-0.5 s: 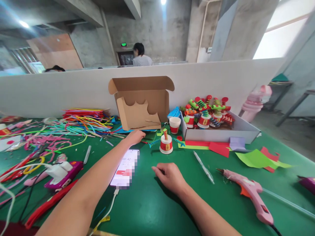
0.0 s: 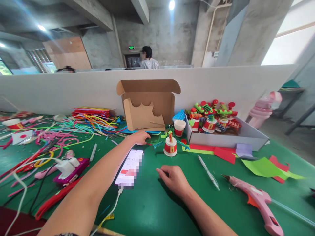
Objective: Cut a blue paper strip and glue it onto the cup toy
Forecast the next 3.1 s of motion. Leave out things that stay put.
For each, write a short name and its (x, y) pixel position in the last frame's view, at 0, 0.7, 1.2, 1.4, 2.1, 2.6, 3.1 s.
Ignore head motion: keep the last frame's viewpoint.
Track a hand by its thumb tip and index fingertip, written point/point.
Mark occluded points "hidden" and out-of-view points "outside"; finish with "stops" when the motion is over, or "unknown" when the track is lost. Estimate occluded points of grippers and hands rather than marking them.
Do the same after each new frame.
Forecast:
left hand: (145, 143)/(150, 141) (146, 144)/(150, 141) (146, 139)/(150, 139) (148, 136)/(146, 136) (147, 138)/(147, 139) (144, 140)/(145, 143) (140, 140)/(138, 137)

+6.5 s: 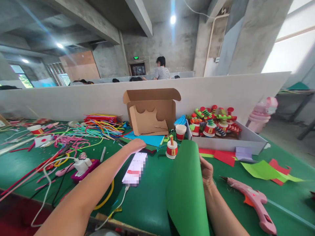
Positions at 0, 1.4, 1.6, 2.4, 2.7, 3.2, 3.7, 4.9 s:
large green paper sheet: (188, 190) (181, 192) (183, 190) (184, 204) outside outside outside outside
right hand: (196, 156)/(193, 154) (191, 155)/(189, 151) (191, 155)/(189, 152) (188, 162)/(182, 156) (184, 208)/(173, 201) outside/(219, 227) (205, 208)/(210, 210) outside

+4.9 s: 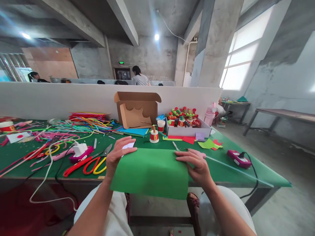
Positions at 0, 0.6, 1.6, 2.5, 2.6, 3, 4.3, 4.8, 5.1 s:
large green paper sheet: (152, 172) (162, 191) (153, 168) (158, 164) (158, 161) (172, 184) (170, 166) (172, 185) (171, 180)
left hand: (133, 154)/(137, 149) (142, 192)/(150, 186) (158, 171)/(161, 173) (143, 178)/(157, 168) (148, 180)/(160, 169) (153, 184)/(157, 184) (154, 164)/(151, 168) (151, 178)/(163, 173) (139, 184)/(160, 177)
right hand: (183, 160)/(175, 159) (178, 192)/(170, 187) (179, 193)/(174, 160) (184, 177)/(179, 178) (181, 176)/(178, 178) (186, 182)/(180, 175) (187, 171)/(186, 171) (175, 181)/(171, 177) (179, 173)/(176, 174)

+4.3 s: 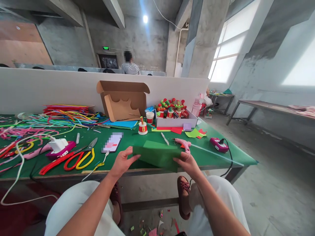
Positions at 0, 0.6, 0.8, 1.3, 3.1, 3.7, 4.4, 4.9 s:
large green paper sheet: (157, 155) (158, 173) (158, 168) (163, 172) (145, 150) (146, 154) (152, 151) (153, 153)
left hand: (141, 155)/(139, 158) (138, 168)/(151, 162) (127, 175)/(148, 166) (140, 172)/(149, 171) (124, 151)/(118, 156) (124, 152)/(123, 151) (156, 152)/(153, 146) (156, 154)/(153, 150)
right hand: (172, 159)/(172, 159) (161, 169)/(157, 165) (165, 161)/(163, 162) (180, 198)/(175, 214) (172, 151)/(173, 157) (174, 155)/(172, 155) stops

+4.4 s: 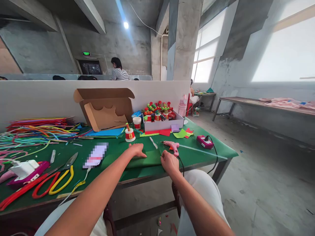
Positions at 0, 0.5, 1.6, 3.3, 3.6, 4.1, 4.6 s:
large green paper sheet: (140, 157) (142, 159) (147, 175) (142, 187) (138, 188) (140, 187) (142, 184)
left hand: (146, 158)/(142, 152) (145, 160)/(142, 156) (143, 163)/(144, 160) (139, 162)/(140, 169) (135, 160)/(133, 168) (132, 159)/(130, 168) (139, 158)/(139, 159)
right hand: (163, 157)/(162, 158) (163, 157)/(162, 158) (155, 155)/(149, 150) (154, 150)/(150, 153) (140, 173)/(138, 167) (142, 165)/(140, 165) (144, 163)/(142, 163)

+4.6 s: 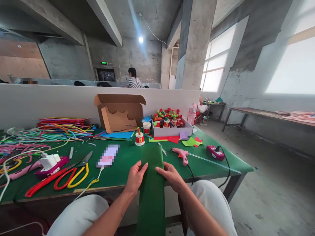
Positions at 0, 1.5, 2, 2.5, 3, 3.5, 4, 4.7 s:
large green paper sheet: (152, 188) (180, 127) (181, 127) (181, 128) (166, 154) (155, 172) (150, 182) (152, 183)
left hand: (151, 162)/(149, 163) (179, 119)/(178, 121) unknown
right hand: (156, 167)/(152, 168) (198, 137)/(195, 143) (196, 137)/(193, 145) (197, 137)/(193, 144) (182, 140)/(176, 140) (157, 150)/(159, 150) (154, 158)/(155, 152) (156, 158)/(156, 152)

